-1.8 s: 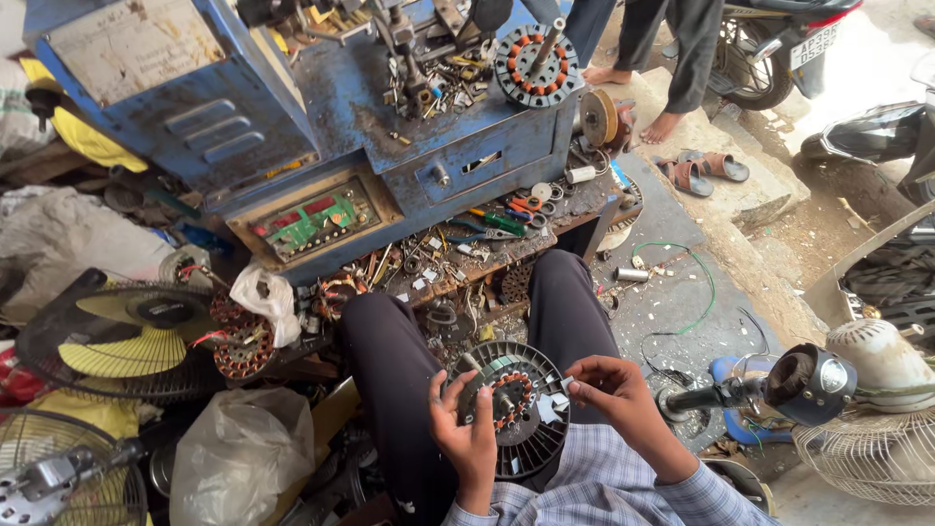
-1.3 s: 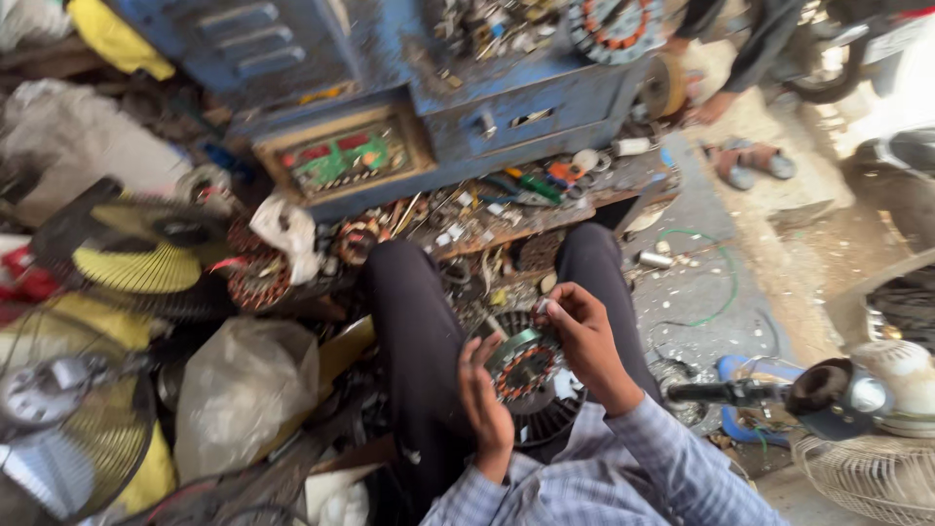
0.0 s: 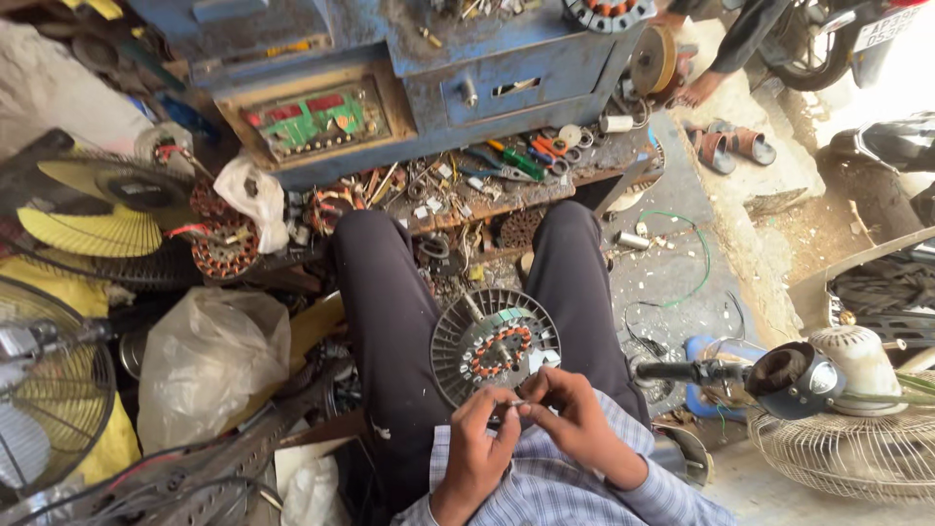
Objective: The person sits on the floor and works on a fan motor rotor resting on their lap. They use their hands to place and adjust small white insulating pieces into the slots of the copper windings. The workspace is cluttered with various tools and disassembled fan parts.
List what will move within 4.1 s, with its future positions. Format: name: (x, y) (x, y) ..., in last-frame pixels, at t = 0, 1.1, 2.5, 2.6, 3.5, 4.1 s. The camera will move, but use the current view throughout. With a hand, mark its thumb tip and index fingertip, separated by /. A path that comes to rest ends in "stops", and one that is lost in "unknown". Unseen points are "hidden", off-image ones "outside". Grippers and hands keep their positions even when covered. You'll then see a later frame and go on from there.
fan stator with copper windings and shaft: (500, 348) (500, 348) (502, 355) (501, 357) (517, 365) (508, 373)
small white insulating piece: (517, 405) hidden (510, 362) (509, 361) (505, 360) hidden
left hand: (513, 408)/(513, 404) (512, 412)/(506, 419) (487, 350)/(472, 321) (486, 349)/(463, 320) (506, 363)/(477, 330) (502, 356)/(471, 332)
right hand: (521, 412)/(534, 408) (523, 407)/(526, 412) (510, 367)/(522, 357) (506, 366)/(520, 357) (515, 365)/(516, 353) (502, 349)/(507, 334)

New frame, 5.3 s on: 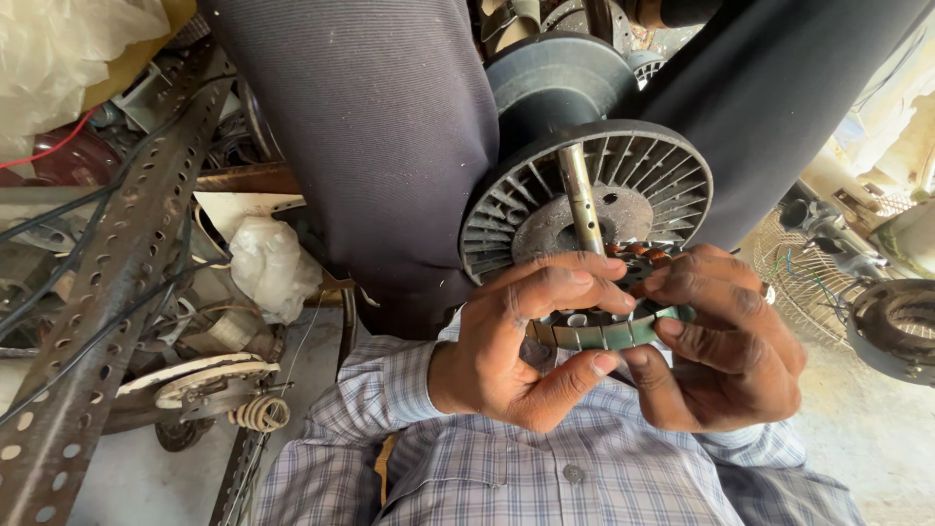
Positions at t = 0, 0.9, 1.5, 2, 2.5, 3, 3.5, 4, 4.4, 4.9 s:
fan stator with copper windings and shaft: (606, 307) (614, 297) (610, 289) (605, 287) (606, 284) (610, 305) (606, 327) (602, 335) stops
left hand: (616, 358)/(584, 274) (614, 342)/(620, 279) (605, 344)/(586, 241) (608, 348)/(567, 244) (618, 345)/(590, 249) (612, 344)/(591, 235) (624, 344)/(590, 273) (592, 343)/(534, 288) (589, 341)/(550, 275) (593, 339)/(575, 285)
right hand: (620, 340)/(670, 328) (629, 326)/(665, 319) (626, 313)/(665, 318) (621, 338)/(678, 322) (631, 341)/(687, 322) (630, 336)/(676, 321) (636, 319)/(662, 321) (628, 326)/(656, 324) (628, 329)/(657, 330) (614, 333)/(661, 329)

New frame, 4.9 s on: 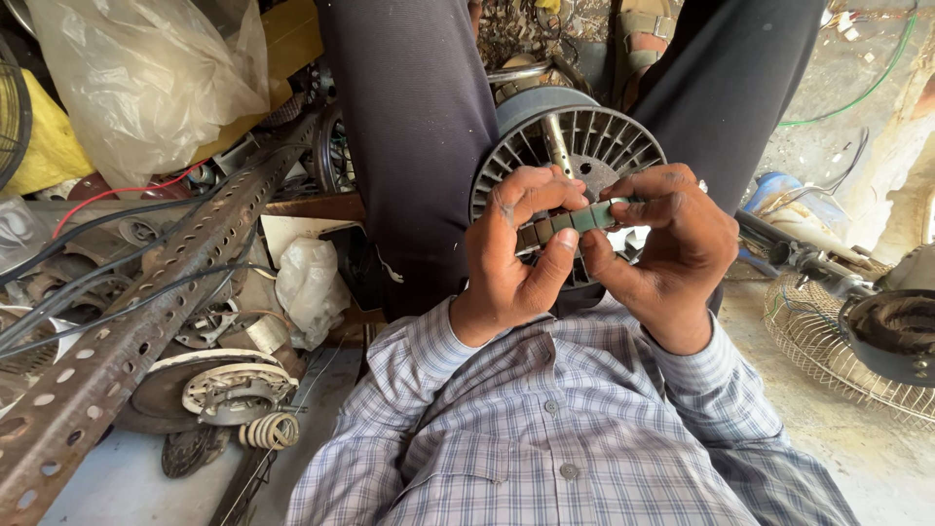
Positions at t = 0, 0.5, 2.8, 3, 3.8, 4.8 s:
fan stator with copper windings and shaft: (573, 222) (587, 216) (593, 218) (593, 216) (580, 212) (580, 212)
small white insulating piece: hidden hidden hidden outside hidden (591, 367)
left hand: (569, 230)/(548, 166) (543, 234)/(532, 161) (526, 165)/(546, 137) (525, 164)/(545, 137) (510, 167)/(505, 141) (585, 383)/(582, 376)
right hand: (588, 233)/(624, 222) (660, 214)/(639, 168) unknown

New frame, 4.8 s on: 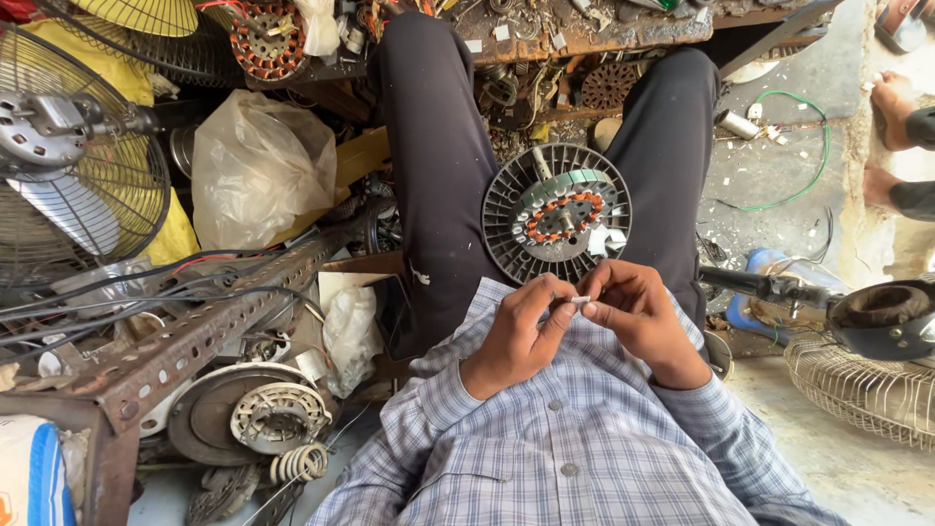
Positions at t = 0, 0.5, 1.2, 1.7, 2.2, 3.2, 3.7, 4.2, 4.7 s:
fan stator with copper windings and shaft: (561, 210) (561, 210) (561, 210) (573, 209) (583, 233) (585, 241) (586, 247) stops
small white insulating piece: (580, 300) (562, 301) (577, 231) (588, 180) (577, 185) (570, 188) hidden hidden hidden
left hand: (574, 305)/(571, 299) (560, 303)/(557, 307) (564, 262)/(559, 266) (560, 158)/(563, 123) (562, 184)/(545, 139) (567, 193)/(547, 160) (573, 193)/(539, 152) (569, 188)/(527, 147) (570, 188)/(521, 145)
right hand: (585, 308)/(591, 301) (571, 303)/(578, 308) (577, 278)/(580, 256) (582, 184)/(599, 180) (572, 194)/(590, 171) (582, 189)/(582, 175) (580, 180)/(600, 166) (567, 178)/(587, 167) (573, 190)/(594, 175)

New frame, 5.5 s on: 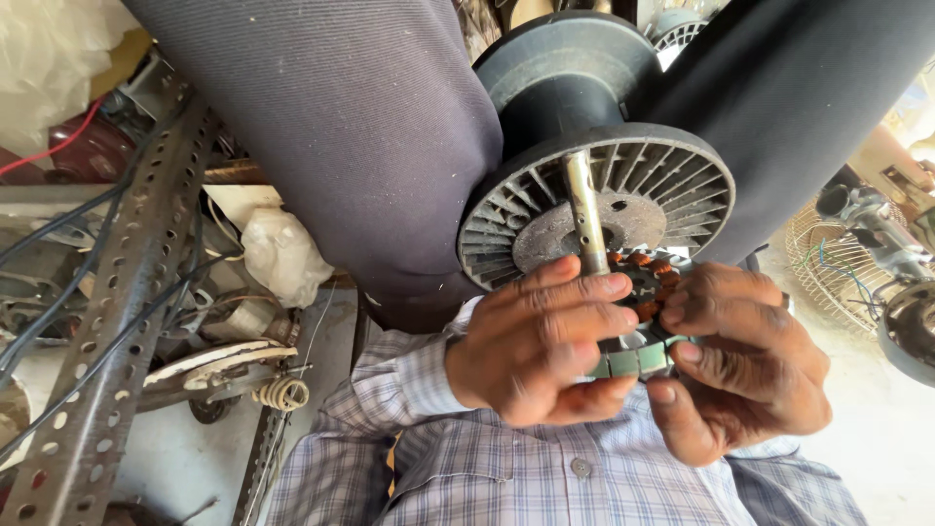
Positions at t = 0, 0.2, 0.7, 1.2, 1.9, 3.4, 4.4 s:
fan stator with copper windings and shaft: (614, 321) (610, 324) (603, 328) (611, 333) (614, 327) (599, 297) (605, 293)
left hand: (629, 382)/(594, 326) (621, 388)/(590, 308) (617, 381)/(580, 286) (639, 388)/(585, 320) (623, 361)/(611, 333) (622, 371)/(548, 345) (626, 398)/(620, 303)
right hand: (659, 377)/(690, 348) (652, 343)/(685, 339) (642, 353)/(678, 336) (640, 354)/(679, 339) (639, 348)/(657, 308) (636, 359)/(664, 318) (654, 366)/(678, 325)

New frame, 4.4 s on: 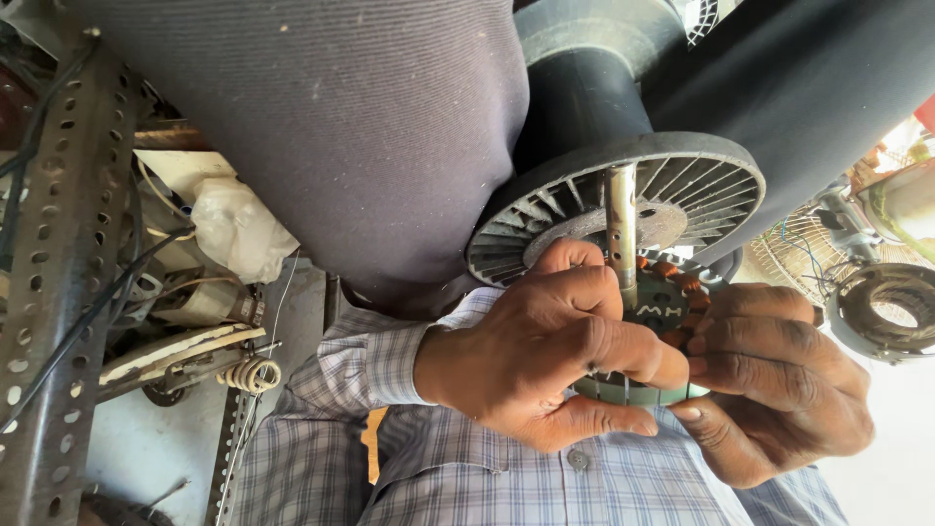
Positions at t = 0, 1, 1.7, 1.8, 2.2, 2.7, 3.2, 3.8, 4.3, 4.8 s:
fan stator with copper windings and shaft: (631, 327) (646, 373) (666, 394) (667, 397) (666, 391) (661, 370) (658, 383) (640, 347) (628, 337) (626, 335)
left hand: (654, 443)/(666, 357) (649, 437)/(651, 342) (657, 430)/(652, 356) (659, 426)/(651, 359) (659, 420)/(660, 362) (649, 408)/(659, 346) (628, 407)/(626, 317) (568, 365)/(568, 334) (555, 357)/(568, 319) (559, 354)/(573, 312)
right hand: (676, 401)/(702, 361) (691, 401)/(748, 385) (614, 510)/(640, 475) (611, 514)/(636, 476) outside/(608, 479) (555, 472)/(607, 439) (869, 187)/(915, 151) outside outside outside

